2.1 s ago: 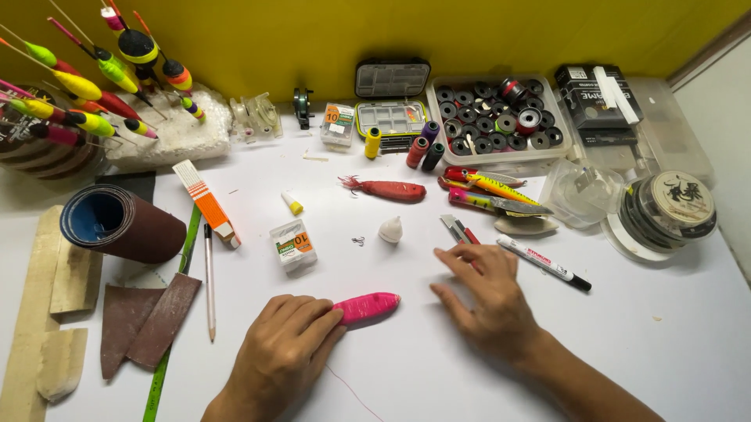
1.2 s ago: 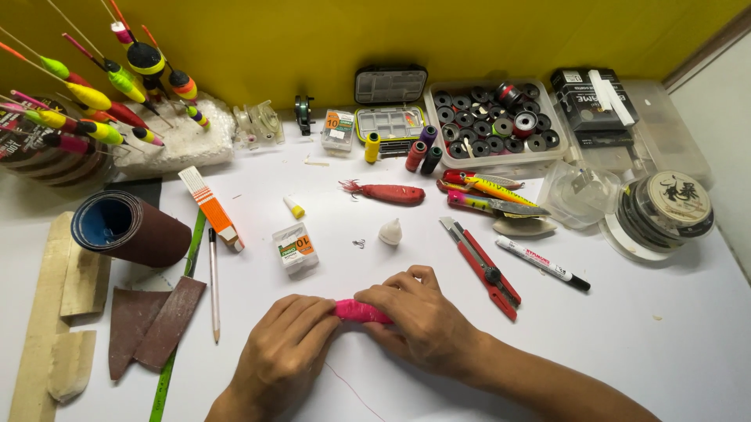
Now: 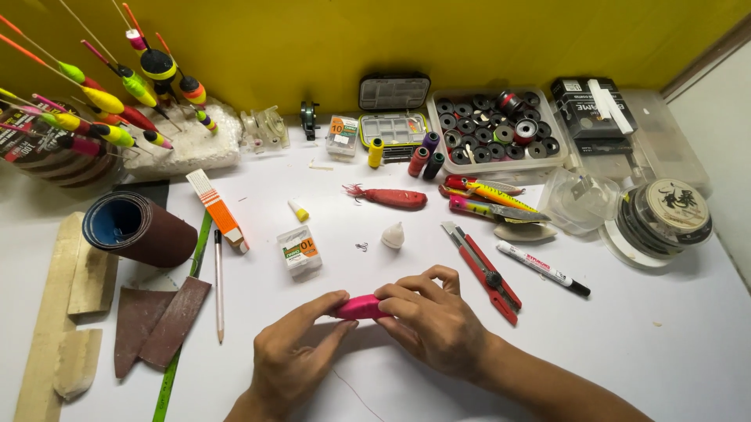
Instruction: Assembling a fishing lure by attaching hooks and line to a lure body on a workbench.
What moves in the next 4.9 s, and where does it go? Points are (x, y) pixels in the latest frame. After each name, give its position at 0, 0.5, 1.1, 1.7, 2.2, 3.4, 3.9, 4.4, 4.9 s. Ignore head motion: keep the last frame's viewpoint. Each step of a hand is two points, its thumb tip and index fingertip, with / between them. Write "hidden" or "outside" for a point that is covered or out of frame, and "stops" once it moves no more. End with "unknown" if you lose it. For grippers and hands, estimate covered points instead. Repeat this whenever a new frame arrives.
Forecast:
clear hook box with orange and green label: (300, 252) (300, 252) (300, 252) (300, 252) (300, 252) (293, 226) hidden hidden hidden
clear hook box with white sticker: (343, 135) (343, 135) (343, 135) (343, 135) (343, 135) (343, 135) (343, 135) (341, 132) (329, 215)
yellow thread spool: (375, 152) (375, 152) (375, 152) (375, 152) (375, 152) (375, 152) (375, 152) (378, 148) (385, 170)
left hand: (352, 321)/(339, 296) (328, 315)/(323, 306) (287, 341)/(291, 308) (290, 318)/(300, 299) (302, 280)/(297, 257) (274, 251)/(300, 243) (340, 165)/(319, 155) (345, 148)/(320, 124) (341, 228)/(312, 209)
right hand: (377, 317)/(384, 309) (386, 307)/(380, 302) (393, 295)/(373, 277) (387, 300)/(374, 275) (381, 307)/(375, 286) (379, 311)/(370, 290) stops

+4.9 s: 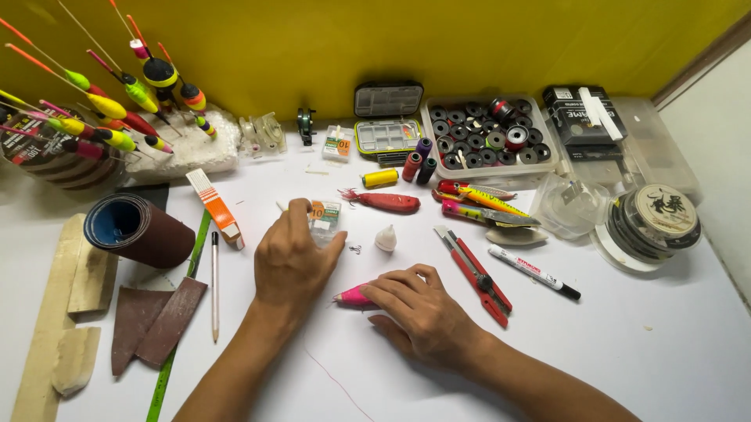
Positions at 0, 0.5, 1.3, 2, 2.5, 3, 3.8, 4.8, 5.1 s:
thin pink thread: (332, 379) (332, 379) (332, 379) (332, 379) (343, 386) (352, 377) (333, 344) (319, 348) (307, 355)
left hand: (336, 231)/(308, 213) (326, 266)/(330, 247) (300, 302)/(300, 276) (311, 324)/(328, 290) (310, 313)/(325, 305) (306, 309)/(305, 306) (334, 311)/(307, 311) (304, 297)/(289, 270) (276, 289)/(260, 258)
right hand: (370, 315)/(363, 290) (376, 305)/(369, 299) (385, 297)/(374, 298) (382, 301)/(372, 297) (384, 298)/(372, 297) (378, 305)/(371, 298) (352, 339)/(351, 337) (352, 346)/(360, 358) (351, 352)/(360, 364)

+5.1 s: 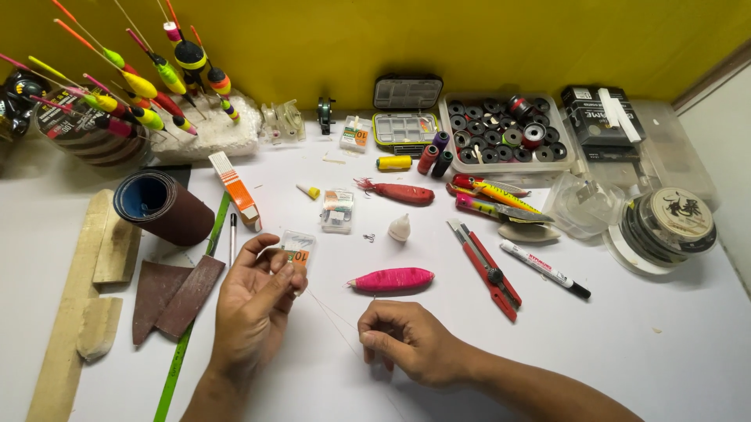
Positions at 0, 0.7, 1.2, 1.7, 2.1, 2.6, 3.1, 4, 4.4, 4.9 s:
thin pink thread: (334, 316) (326, 315) (322, 317) (324, 317) (343, 324) (371, 306) (408, 312) (407, 315) (402, 319) (319, 283)
left hand: (291, 270)/(277, 240) (284, 257)/(269, 233) (273, 265)/(264, 239) (273, 276)/(269, 250) (298, 325)/(311, 298) (346, 322)/(346, 328) (429, 364)/(427, 326) (456, 399)/(411, 361) (414, 382)/(369, 349) (275, 282)/(244, 276)
right hand: (361, 335)/(369, 347) (361, 361)/(368, 369) (360, 357)/(365, 352) (366, 348)/(372, 358) (383, 322)/(391, 335) (407, 283)/(407, 299) (406, 277)/(399, 285) (394, 275)/(386, 287) (410, 261)/(403, 272) (398, 294)/(395, 308)

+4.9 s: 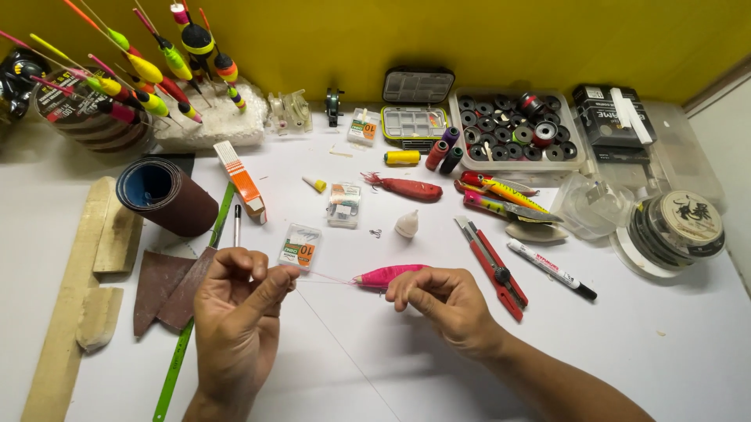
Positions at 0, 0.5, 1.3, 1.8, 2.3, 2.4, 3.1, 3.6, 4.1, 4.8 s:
thin pink thread: (329, 279) (329, 318) (328, 328) (339, 336) (385, 347) (394, 341) (406, 350) (414, 351) (374, 375) (324, 335)
left hand: (283, 277)/(251, 269) (285, 274)/(249, 268) (303, 280)/(264, 275) (321, 324)/(276, 312) outside outside outside/(451, 411) unknown
right hand: (408, 292)/(404, 306) (368, 358)/(366, 369) (356, 389)/(350, 391) (360, 362)/(347, 370) (380, 297)/(362, 309) (378, 300)/(359, 297) (380, 315)/(372, 307) (389, 301)/(379, 293) (365, 343)/(357, 343) (360, 375)/(358, 398)

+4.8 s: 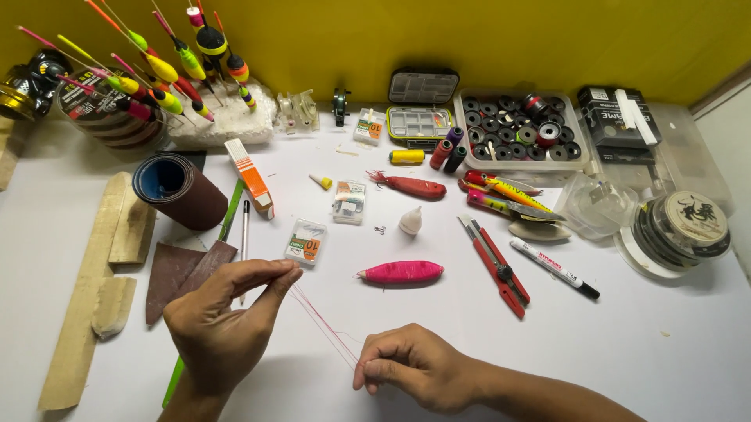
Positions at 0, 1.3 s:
thin pink thread: (326, 327) (360, 301)
left hand: (294, 268)/(281, 267) (316, 286)/(317, 281)
right hand: (361, 367)/(358, 390) (400, 324)/(394, 339)

